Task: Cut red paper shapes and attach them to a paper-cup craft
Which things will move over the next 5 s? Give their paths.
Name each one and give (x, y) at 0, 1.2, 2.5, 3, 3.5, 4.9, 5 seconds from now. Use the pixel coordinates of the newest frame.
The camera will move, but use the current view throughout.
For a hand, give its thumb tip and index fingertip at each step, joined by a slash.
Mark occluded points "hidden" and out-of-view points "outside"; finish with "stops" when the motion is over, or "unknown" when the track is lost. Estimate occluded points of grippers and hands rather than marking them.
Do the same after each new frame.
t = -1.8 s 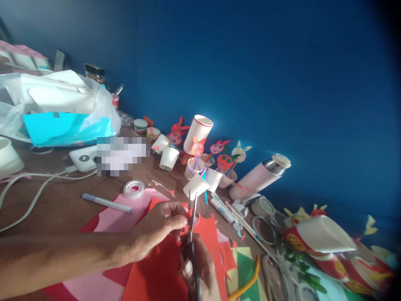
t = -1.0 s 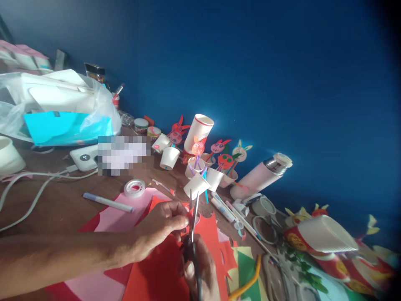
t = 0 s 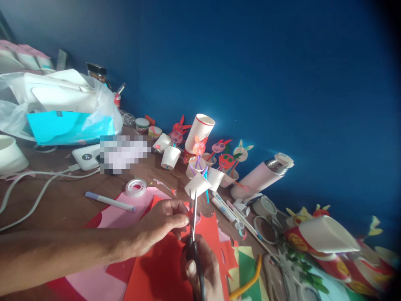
left hand: (190, 220)/(187, 222) (182, 221)/(184, 223) (187, 215)/(181, 218) (185, 215)/(180, 217) (185, 217)/(181, 219) stops

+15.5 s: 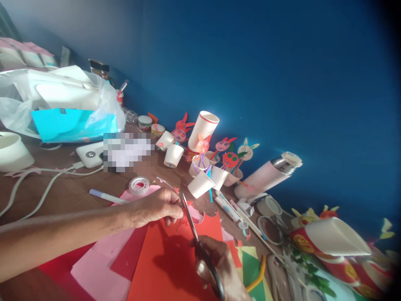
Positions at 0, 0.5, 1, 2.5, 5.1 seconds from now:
black-handled scissors: (196, 238) (200, 236) (217, 230) hidden (235, 263)
small red paper cutout: (184, 213) (184, 212) (187, 203) (193, 232) (164, 203)
left hand: (186, 215)/(184, 219) (184, 214)/(180, 218) (187, 201)/(183, 209) (192, 232)/(187, 240) unknown
right hand: (193, 269)/(189, 249) (197, 262)/(193, 245) (219, 248)/(215, 230) (201, 238)/(196, 233) (238, 281)/(225, 272)

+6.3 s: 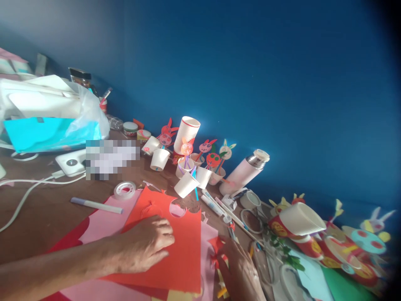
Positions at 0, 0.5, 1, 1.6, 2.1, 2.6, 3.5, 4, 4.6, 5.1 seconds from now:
jagged red paper scrap: (217, 248) (217, 248) (213, 261) (213, 276) (215, 273) (225, 294) outside outside hidden (170, 225)
right hand: (224, 255)/(217, 254) (222, 255)/(217, 259) (219, 260)/(215, 263) (223, 265)/(218, 266) (223, 275)/(220, 280) (233, 266)/(229, 271) (243, 258)/(242, 261) (245, 258)/(244, 260) (249, 254)/(247, 257) (198, 215)/(196, 223)

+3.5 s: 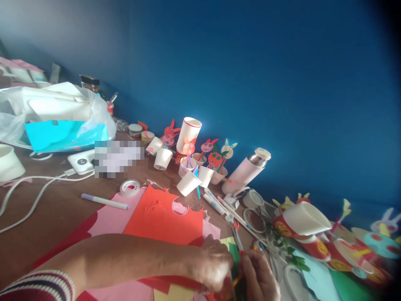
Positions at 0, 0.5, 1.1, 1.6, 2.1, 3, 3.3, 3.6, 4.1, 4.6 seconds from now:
jagged red paper scrap: (226, 286) (227, 289) (222, 280) (177, 214) (171, 206) (170, 215) (168, 207) (167, 208) (167, 206) (166, 209)
left hand: (217, 285)/(219, 275) (219, 296)/(221, 276) (218, 271)/(223, 272) (171, 215)/(174, 210) (170, 213)/(166, 212) (174, 223)/(164, 228) (172, 212)/(167, 224) (175, 216)/(171, 226) (174, 218)/(175, 226) (171, 222)/(171, 226)
right hand: (243, 254)/(243, 257) (245, 254)/(245, 256) (249, 249)/(248, 253) (199, 210)/(197, 218) (187, 217)/(184, 222) (188, 217)/(186, 219) (185, 221)/(182, 225) (183, 223)/(179, 227) (182, 224)/(180, 230) (182, 218)/(180, 230)

